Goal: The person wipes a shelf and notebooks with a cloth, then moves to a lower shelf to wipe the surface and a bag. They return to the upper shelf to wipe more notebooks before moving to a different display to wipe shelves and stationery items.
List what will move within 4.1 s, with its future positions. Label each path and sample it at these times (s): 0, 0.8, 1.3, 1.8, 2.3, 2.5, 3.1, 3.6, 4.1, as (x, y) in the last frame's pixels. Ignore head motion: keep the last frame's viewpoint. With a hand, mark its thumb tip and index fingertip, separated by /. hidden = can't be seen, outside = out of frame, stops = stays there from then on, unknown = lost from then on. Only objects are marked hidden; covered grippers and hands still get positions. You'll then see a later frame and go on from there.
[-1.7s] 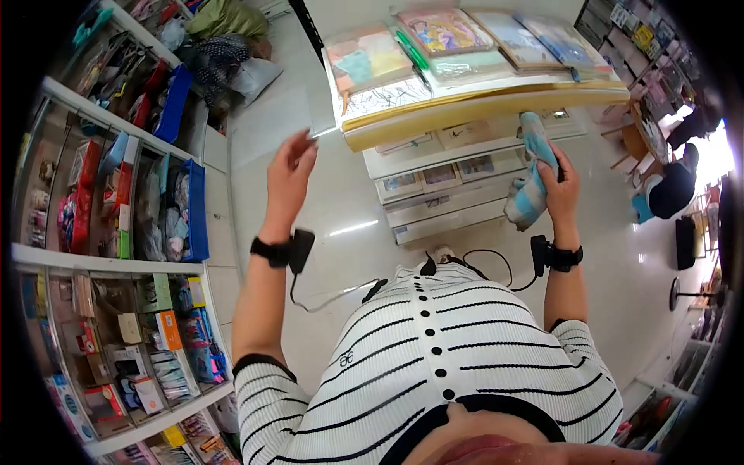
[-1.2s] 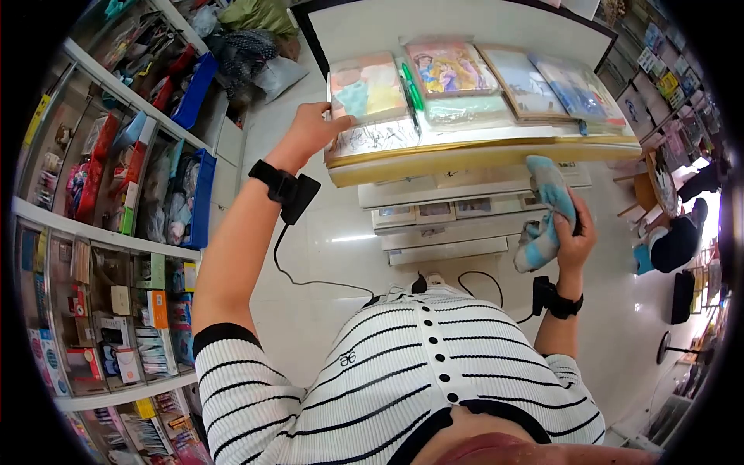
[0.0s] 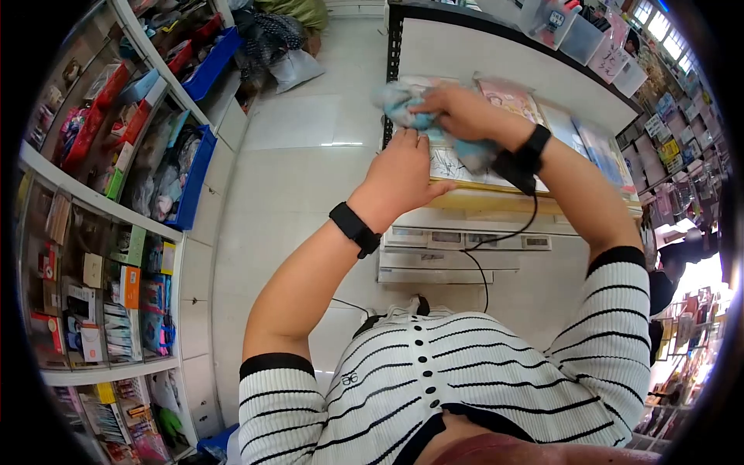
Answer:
blue and grey striped cloth: (421, 113) (451, 115) (455, 128) (434, 122) (460, 117) (466, 133) (590, 234) (592, 276) (595, 226)
left hand: (450, 185)/(423, 139) (444, 186)/(421, 141) (447, 188)/(423, 145) (448, 188)/(425, 143) (447, 186)/(423, 140) (446, 187)/(424, 141) (423, 143)/(404, 109) (427, 143)/(421, 106) (417, 160)/(408, 128)
right hand: (441, 114)/(416, 104) (457, 118)/(432, 108) (476, 136)/(451, 128) (439, 112)/(414, 101) (456, 102)/(439, 89) (478, 137)/(453, 125) (598, 246)/(592, 213) (600, 285)/(601, 258) (597, 243)/(604, 213)

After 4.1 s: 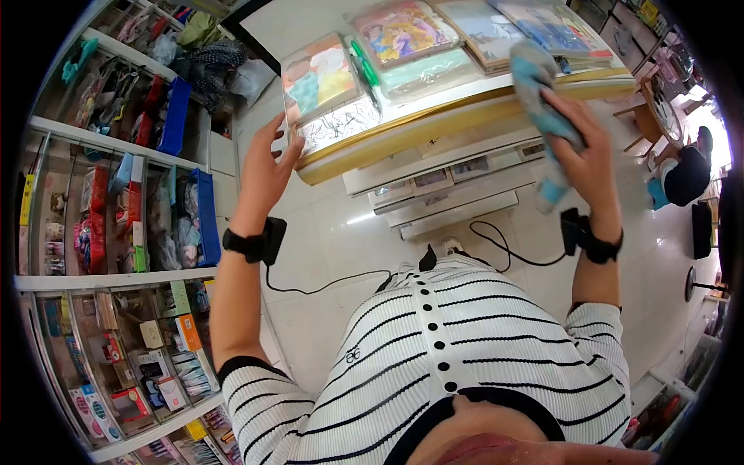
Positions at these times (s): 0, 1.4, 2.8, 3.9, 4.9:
blue and grey striped cloth: (544, 116) (571, 101) (457, 30) (438, 39) (430, 87)
left hand: (300, 141)/(284, 115) (328, 152)/(324, 118) (404, 104)/(386, 60) (399, 104)/(386, 62) (398, 109)/(388, 68)
right hand: (558, 137)/(547, 93) (582, 120)/(575, 84) (457, 12)/(441, 11) (407, 11)/(411, 9) (441, 72)/(427, 68)

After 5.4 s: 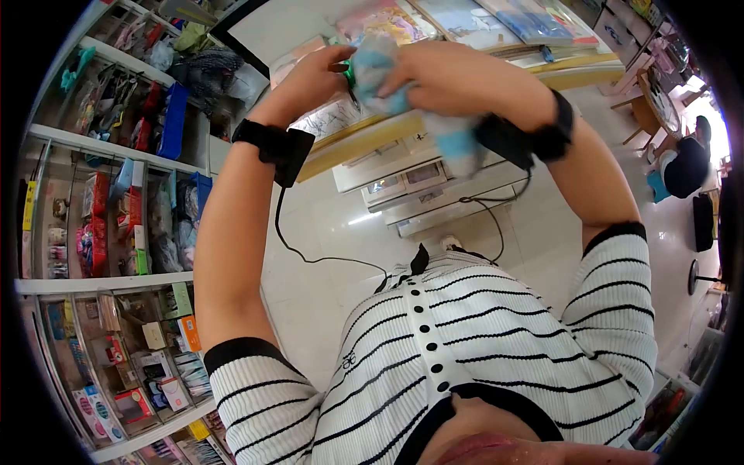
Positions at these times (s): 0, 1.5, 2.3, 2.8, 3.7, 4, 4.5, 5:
blue and grey striped cloth: (389, 87) (389, 129) (258, 179) (266, 107) (283, 81) (286, 46) (304, 17) outside
left hand: (347, 82)/(358, 54) (254, 301)/(260, 301) (227, 265)/(233, 266) (242, 263)/(244, 266) (246, 96)/(249, 97) (262, 84)/(265, 85) (281, 61)/(285, 62) (273, 64)/(274, 66)
right hand: (419, 89)/(399, 86) (406, 159)/(385, 132) (260, 175)/(259, 157) (268, 92)/(272, 92) (285, 75)/(295, 74) (282, 56)/(290, 38) (302, 31)/(300, 11) (296, 0)/outside

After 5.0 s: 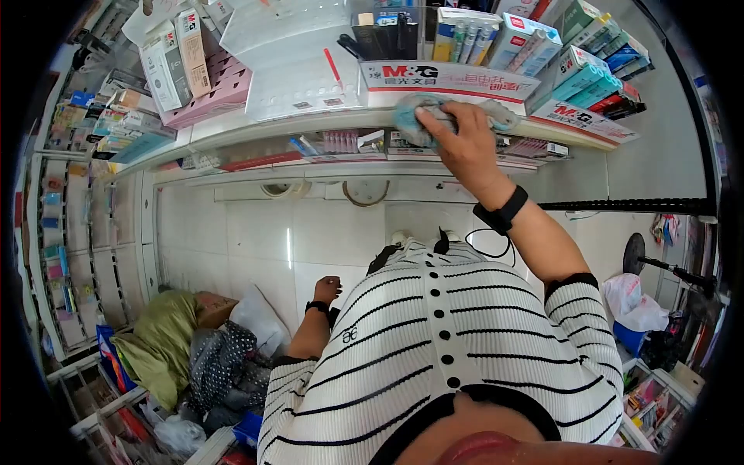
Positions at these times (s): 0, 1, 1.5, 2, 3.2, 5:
blue and grey striped cloth: (421, 119) (558, 147) (585, 228) (624, 221) (634, 149) (669, 121)
left hand: (339, 278)/(339, 278) (363, 231)/(364, 226) (531, 143)/(525, 121) (552, 138)/(539, 101) (559, 136)/(581, 124) (592, 112)/(631, 86)
right hand: (447, 130)/(422, 111) (565, 172)/(566, 146) (590, 238)/(600, 214) (623, 229)/(643, 209) (655, 145)/(660, 127) unknown

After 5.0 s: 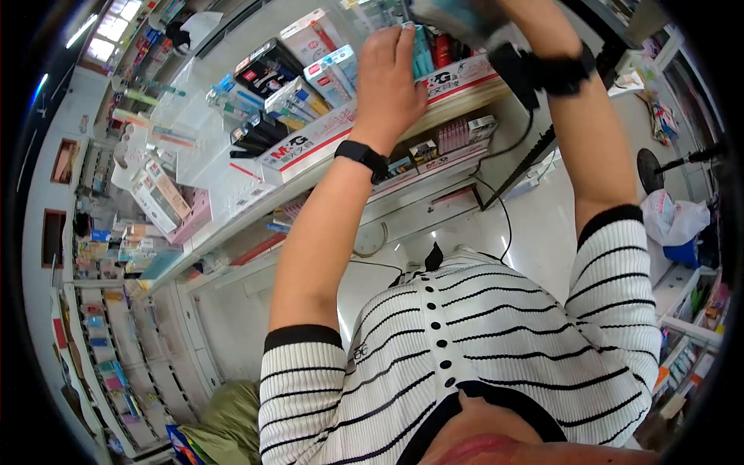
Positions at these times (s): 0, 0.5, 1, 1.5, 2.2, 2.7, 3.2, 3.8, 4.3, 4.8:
blue and grey striped cloth: (459, 16) (484, 81) (505, 130) (428, 122) (543, 40) (521, 127) (508, 115) (490, 95) (501, 109) (523, 159)
left hand: (420, 78)/(415, 29) (407, 85)/(404, 38) (357, 145)/(375, 115) (373, 151)/(379, 124) unknown
right hand: outside (511, 106)/(492, 79) (515, 137)/(511, 111) (433, 144)/(425, 115) (558, 71)/(553, 44) (524, 143)/(519, 131) (528, 110)/(519, 77) (493, 114)/(486, 84) (502, 127)/(498, 98) (532, 156)/(531, 126)

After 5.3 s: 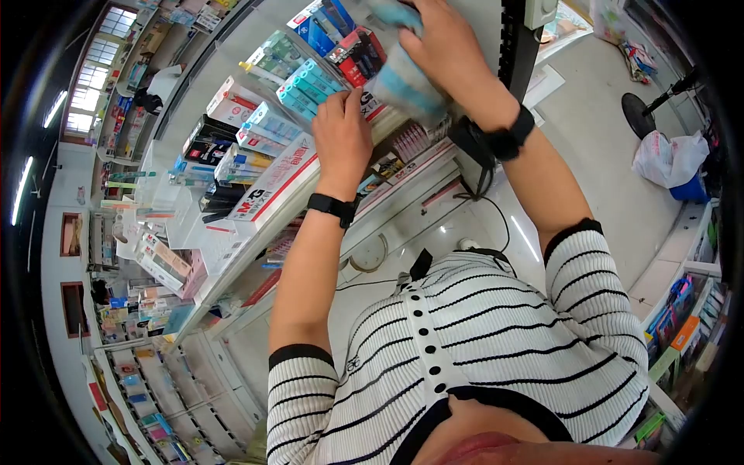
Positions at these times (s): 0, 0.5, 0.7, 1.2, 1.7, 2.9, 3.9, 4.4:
blue and grey striped cloth: (403, 67) (383, 41) (386, 45) (383, 45) (464, 140) (477, 164) (336, 161) (266, 213)
left hand: (359, 118)/(359, 89) (365, 122)/(359, 91) (366, 122)/(359, 92) (366, 125)/(359, 91) (347, 146)/(311, 124) (287, 190)/(265, 168) (274, 219)/(254, 197) (323, 320)/(311, 308)
right hand: (411, 26)/outside (361, 6)/(366, 0) (366, 25)/(374, 16) (399, 13)/outside (481, 150)/(472, 123) (492, 163)/(483, 142) (346, 187)/(318, 170) (288, 232)/(258, 235)

